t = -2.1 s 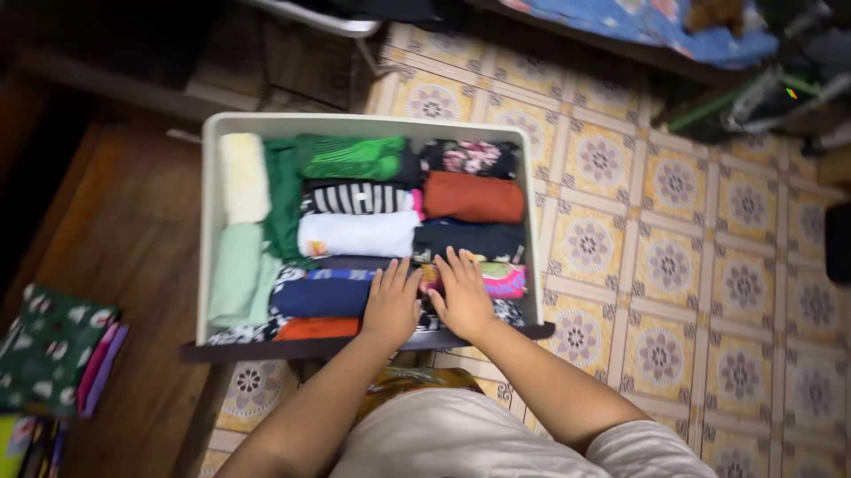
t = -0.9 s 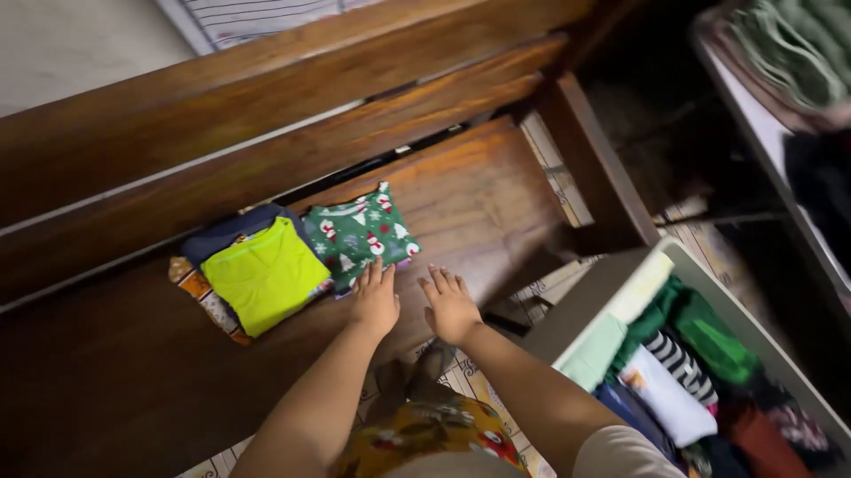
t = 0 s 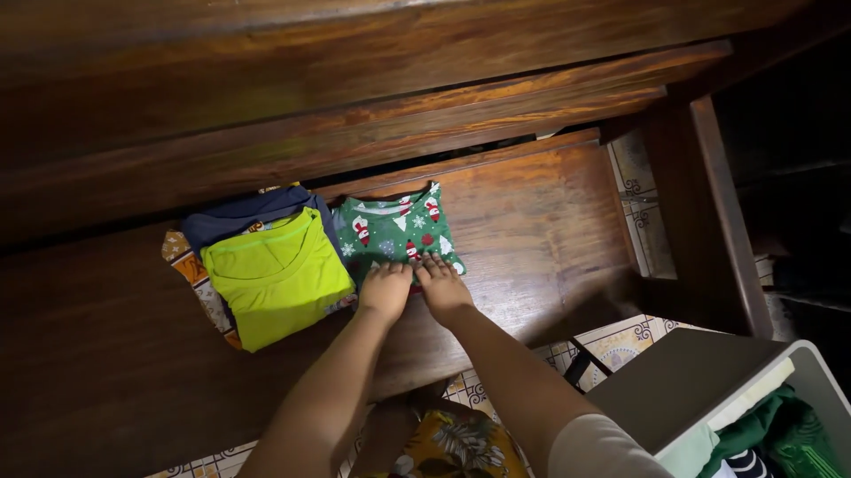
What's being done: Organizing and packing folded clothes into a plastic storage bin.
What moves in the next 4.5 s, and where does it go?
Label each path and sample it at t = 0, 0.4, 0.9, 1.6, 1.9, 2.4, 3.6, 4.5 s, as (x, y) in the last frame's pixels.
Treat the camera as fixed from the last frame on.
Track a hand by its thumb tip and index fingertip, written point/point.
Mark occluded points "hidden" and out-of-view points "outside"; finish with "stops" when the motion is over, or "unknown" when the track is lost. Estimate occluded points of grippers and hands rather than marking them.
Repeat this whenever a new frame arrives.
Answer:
green snowman-print shirt: (396, 236) (399, 245) (411, 289) (461, 281) (525, 331) (683, 428) (718, 461) (642, 447)
left hand: (401, 279)/(403, 275) (399, 301)/(398, 294) (413, 305)/(432, 308) (429, 279)/(475, 274) (471, 301)/(537, 302) (587, 379)/(691, 406) (689, 458)/(673, 415) (652, 430)/(651, 411)
right hand: (428, 286)/(415, 261) (435, 282)/(417, 259) (448, 300)/(433, 276) (476, 391)/(470, 349) (527, 444)/(521, 402) outside outside outside/(708, 477)

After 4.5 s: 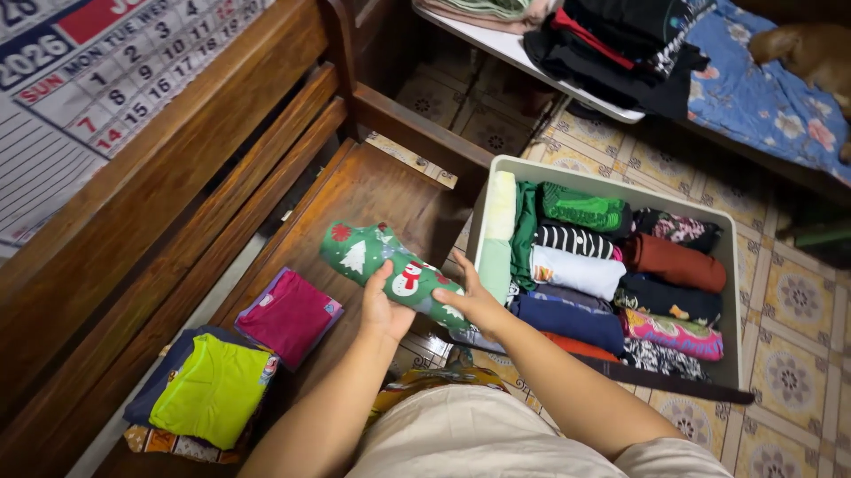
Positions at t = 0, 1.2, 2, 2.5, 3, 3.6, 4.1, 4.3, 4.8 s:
green snowman-print shirt: (396, 272) (629, 321) (663, 333) (688, 329) (667, 336) (680, 350) stops
left hand: (387, 262)/(402, 253) (580, 305)/(571, 295) (630, 332)/(618, 313) (667, 363)/(663, 320) (630, 365)/(639, 338) (651, 336)/(645, 309) (554, 304)/(542, 277) (472, 308)/(455, 285) (339, 347)/(321, 327)
right hand: (435, 292)/(455, 251) (682, 332)/(673, 321) (719, 327)/(715, 323) (721, 377)/(714, 326) (709, 364)/(686, 341) (675, 332)/(677, 308) (571, 308)/(568, 280) (489, 313)/(480, 284) (372, 335)/(348, 315)

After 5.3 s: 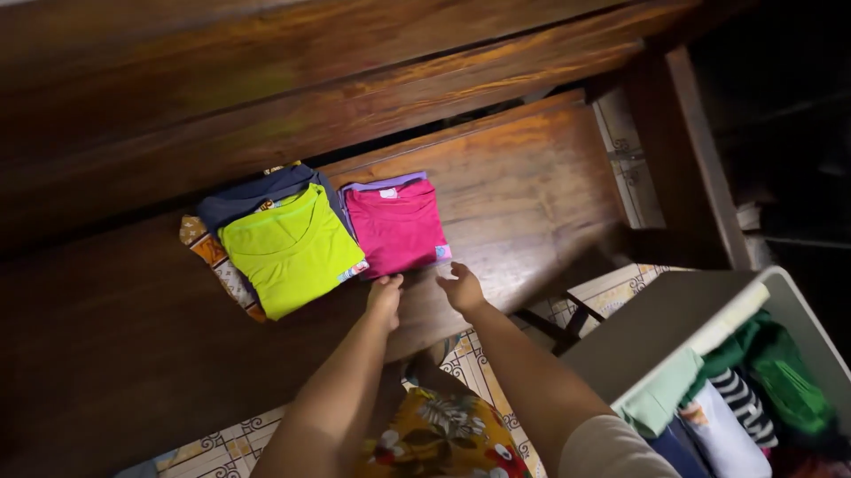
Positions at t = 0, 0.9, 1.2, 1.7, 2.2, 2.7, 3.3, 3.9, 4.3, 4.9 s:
hot pink shirt: (396, 227) (401, 235) (415, 251) (434, 274) (577, 372) outside outside outside outside outside
left hand: (404, 275)/(402, 275) (385, 265)/(384, 259) (385, 261)/(388, 258) (411, 251)/(443, 243) (545, 330)/(595, 337) outside outside outside outside outside
right hand: (437, 278)/(454, 262) (438, 246)/(445, 237) (450, 255)/(464, 237) (479, 315)/(497, 281) (555, 474)/(594, 449) outside outside outside outside outside

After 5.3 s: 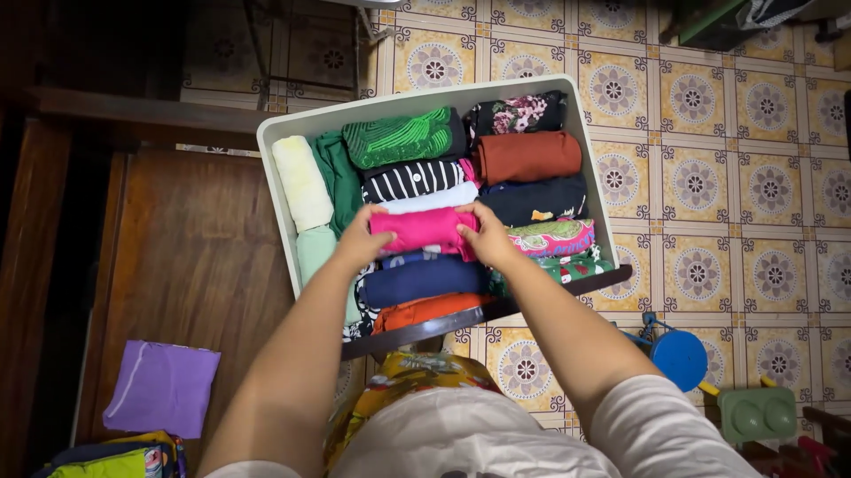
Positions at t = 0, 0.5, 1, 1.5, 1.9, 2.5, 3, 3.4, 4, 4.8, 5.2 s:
hot pink shirt: (423, 231) (424, 254) (419, 245) (416, 232) stops
left hand: (395, 237)/(388, 216) (392, 257)/(390, 250) (392, 246)/(379, 232) (431, 280)/(412, 241) (431, 281)/(409, 238) (385, 287)/(369, 252) (233, 372)/(189, 358) (182, 421)/(166, 418) (199, 412)/(202, 416) (182, 406)/(194, 401) (154, 427)/(159, 415)
right hand: (457, 227)/(458, 211) (452, 244)/(447, 237) (451, 233)/(454, 221) (430, 271)/(437, 233) (428, 269)/(434, 230) (400, 286)/(393, 244) (262, 375)/(216, 351) (194, 399)/(168, 362) (185, 364)/(193, 331) (187, 361)/(201, 348) (169, 371)/(169, 357)

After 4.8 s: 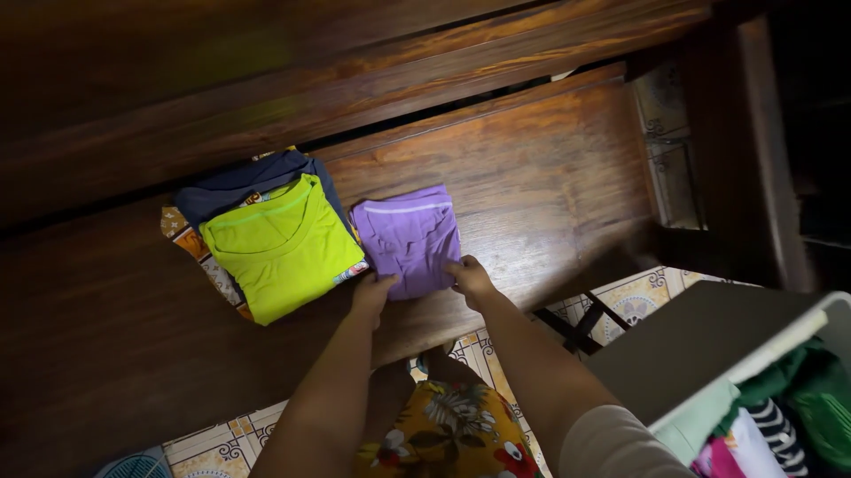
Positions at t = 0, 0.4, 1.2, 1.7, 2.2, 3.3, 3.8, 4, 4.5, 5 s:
light purple shirt: (408, 243) (431, 277) (588, 424) outside outside outside outside outside outside outside
left hand: (396, 274)/(390, 271) (407, 293)/(405, 278) (551, 402)/(589, 399) outside outside outside outside outside outside outside
right hand: (445, 264)/(450, 262) (472, 290)/(480, 279) outside outside outside outside outside outside outside outside

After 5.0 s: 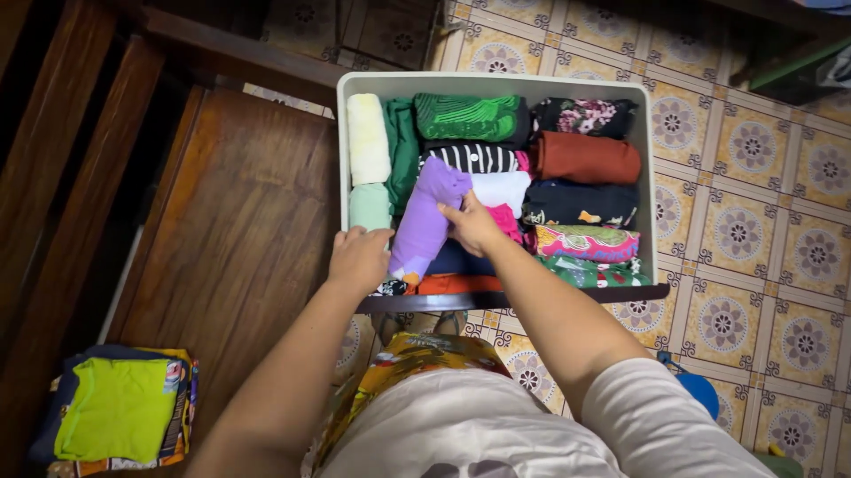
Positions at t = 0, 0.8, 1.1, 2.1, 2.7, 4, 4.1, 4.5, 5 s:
light purple shirt: (427, 222) (402, 233) (405, 231) (401, 220) (402, 220) (292, 259) stops
left hand: (386, 249)/(390, 230) (398, 288)/(407, 245) (412, 261)/(408, 248) (411, 283)/(419, 232) (413, 288)/(425, 236) (245, 344)/(211, 319) (220, 359)/(183, 337) (166, 400)/(132, 399) (168, 400)/(172, 397)
right hand: (437, 206)/(441, 183) (412, 218)/(428, 206) (417, 255)/(431, 202) (426, 234)/(420, 208) (408, 214)/(418, 197) (253, 340)/(212, 319) (224, 356)/(182, 337) (166, 384)/(129, 369) (179, 354)/(175, 325)

